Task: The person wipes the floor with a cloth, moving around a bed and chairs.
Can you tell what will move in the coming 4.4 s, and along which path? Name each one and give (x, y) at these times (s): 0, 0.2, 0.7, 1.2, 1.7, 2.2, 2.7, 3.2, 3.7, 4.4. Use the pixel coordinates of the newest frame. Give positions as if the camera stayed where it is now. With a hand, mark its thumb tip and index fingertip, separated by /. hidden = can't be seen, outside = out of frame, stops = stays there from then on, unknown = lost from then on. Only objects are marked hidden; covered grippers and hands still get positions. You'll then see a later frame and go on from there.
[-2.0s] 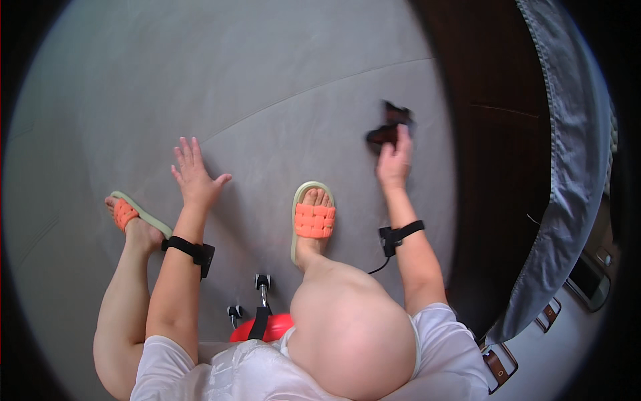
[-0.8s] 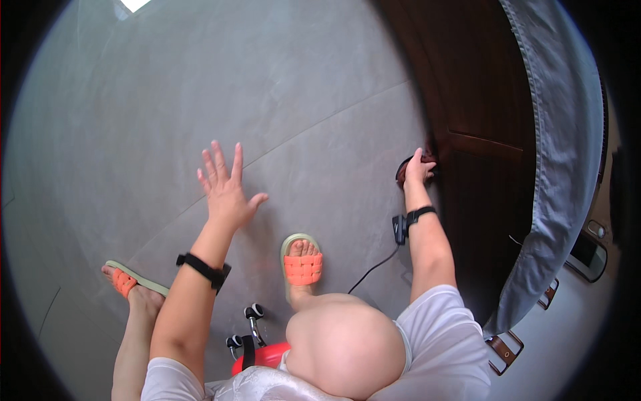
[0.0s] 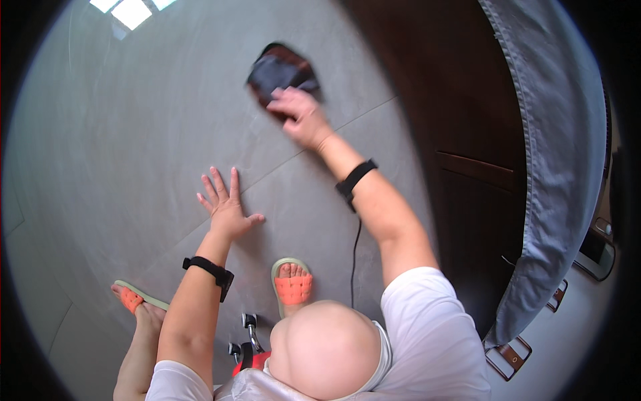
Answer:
brown and dark gray cloth: (281, 76) (221, 168) (282, 208) (306, 23) (190, 176) (197, 227) (348, 157) (378, 157) (422, 225) (399, 125)
left hand: (258, 218)/(231, 167) (200, 217)/(199, 190) (184, 192)/(157, 168) (228, 190)/(189, 151) (177, 230)/(155, 218) (200, 277)/(185, 272) (235, 278)/(224, 272) (257, 259)/(242, 249) (255, 212)/(238, 193) (278, 171)/(237, 133)
right hand: (288, 117)/(272, 104) (247, 211)/(229, 205) (311, 212)/(306, 196) (289, 55)/(297, 33) (227, 198)/(205, 190) (206, 216)/(191, 206) (358, 149)/(363, 130) (358, 177)/(373, 152) (410, 224)/(424, 224) (391, 101)/(404, 110)

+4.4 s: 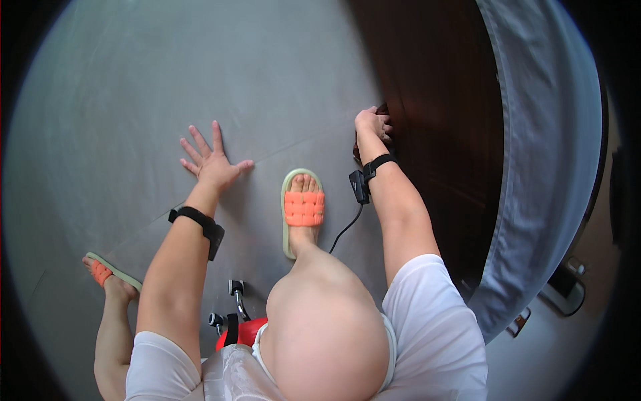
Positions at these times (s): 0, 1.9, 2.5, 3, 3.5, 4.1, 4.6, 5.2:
brown and dark gray cloth: (379, 130) (293, 46) (209, 225) (212, 190) (271, 146) (301, 169) (349, 195) (326, 258)
left hand: (249, 163)/(213, 121) (232, 181)/(210, 136) (165, 246)/(137, 240) (187, 253)/(161, 244) (200, 257)/(174, 245) unknown
right hand: (374, 105)/(386, 117) (300, 65)/(302, 41) (235, 209)/(208, 210) (242, 194)/(216, 192) (275, 158)/(267, 132) (327, 177)/(335, 141) (340, 214)/(341, 205) (328, 268)/(330, 254)

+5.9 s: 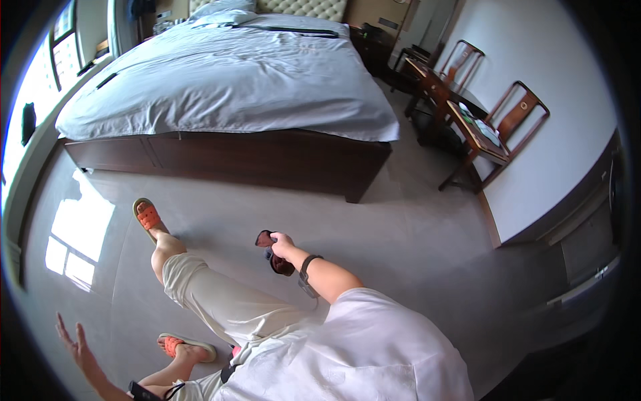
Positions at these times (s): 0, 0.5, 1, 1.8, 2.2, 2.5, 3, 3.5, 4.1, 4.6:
brown and dark gray cloth: (274, 253) (290, 265) (292, 240) (240, 219) (185, 285) (185, 262) (189, 223) (159, 290) (149, 241) (164, 315)
right hand: (273, 243)/(272, 232) (289, 252)/(287, 243) (291, 232)/(290, 220) (236, 233)/(237, 217) (202, 285)/(185, 284) (189, 248)/(179, 248) (189, 232)/(189, 219) (170, 285)/(159, 288) (154, 251)/(151, 237) (177, 299)/(168, 310)

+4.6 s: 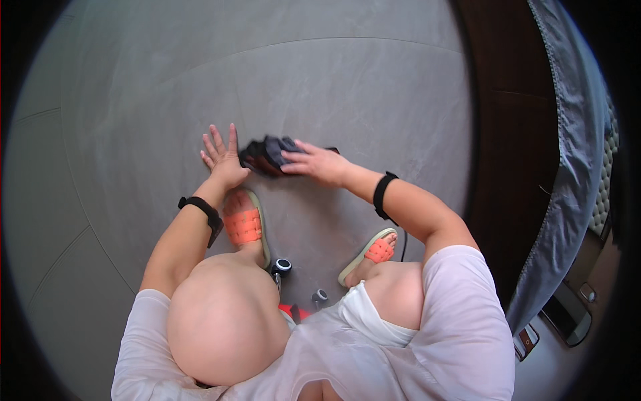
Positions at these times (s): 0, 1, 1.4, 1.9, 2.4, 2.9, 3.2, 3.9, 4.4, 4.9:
brown and dark gray cloth: (272, 156) (185, 127) (306, 163) (140, 178) (192, 70) (261, 166) (229, 65) (306, 155) (279, 106) (318, 182)
left hand: (253, 168)/(230, 124) (191, 140)/(166, 124) (282, 171)/(307, 161) (151, 181)/(132, 181) (204, 87)/(194, 63) (237, 166)/(246, 151) (230, 70)/(211, 53) (286, 162)/(305, 161) (259, 97)/(272, 83) (294, 184)/(313, 172)
right hand: (312, 169)/(286, 163) (350, 164)/(362, 131) (355, 179)/(363, 140) (355, 185)/(366, 141) (359, 189)/(371, 142) (354, 193)/(369, 145) (350, 193)/(367, 147) (341, 197)/(359, 150) (339, 187)/(363, 145) (332, 178)/(346, 134)

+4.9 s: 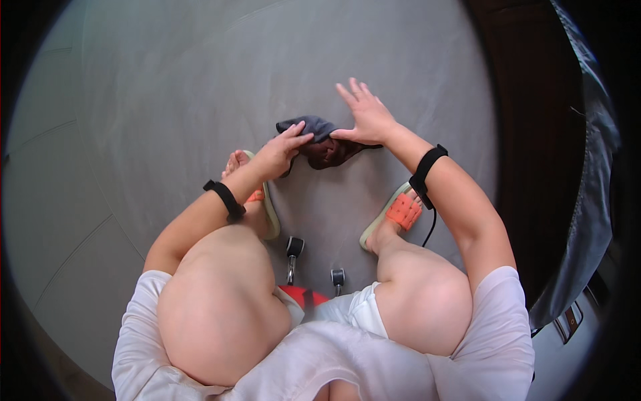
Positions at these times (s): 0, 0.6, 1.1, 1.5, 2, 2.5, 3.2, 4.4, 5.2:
brown and dark gray cloth: (320, 142) (339, 127) (331, 92) (381, 132) (354, 66) (444, 136) (316, 52) (330, 101) (430, 175)
left hand: (294, 149)/(312, 132) (244, 119)/(240, 100) (230, 128)/(231, 108) (199, 141)/(201, 117) (220, 136)/(220, 108) (214, 135)/(214, 108) (224, 122)/(225, 95) (195, 110)/(189, 89) (166, 213)/(155, 197)
right hand: (334, 133)/(341, 85) (377, 130)/(366, 112) (344, 125)/(333, 102) (403, 146)/(404, 126) (363, 91)/(357, 75) (453, 145)/(463, 134) (331, 83)/(314, 63) (340, 125)/(328, 101) (440, 185)/(447, 166)

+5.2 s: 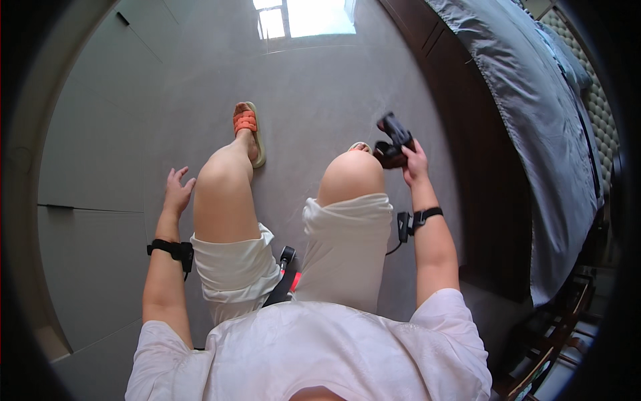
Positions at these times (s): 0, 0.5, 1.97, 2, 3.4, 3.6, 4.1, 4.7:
brown and dark gray cloth: (394, 140) (409, 250) (361, 192) (375, 194) (322, 176) (366, 181) (383, 164) (369, 192)
right hand: (402, 143)/(403, 132) (418, 246)/(422, 241) (372, 208)/(378, 190) (383, 212)/(392, 195) (334, 194)/(324, 181) (379, 189)/(376, 171) (375, 182)/(380, 167) (376, 202)/(384, 186)

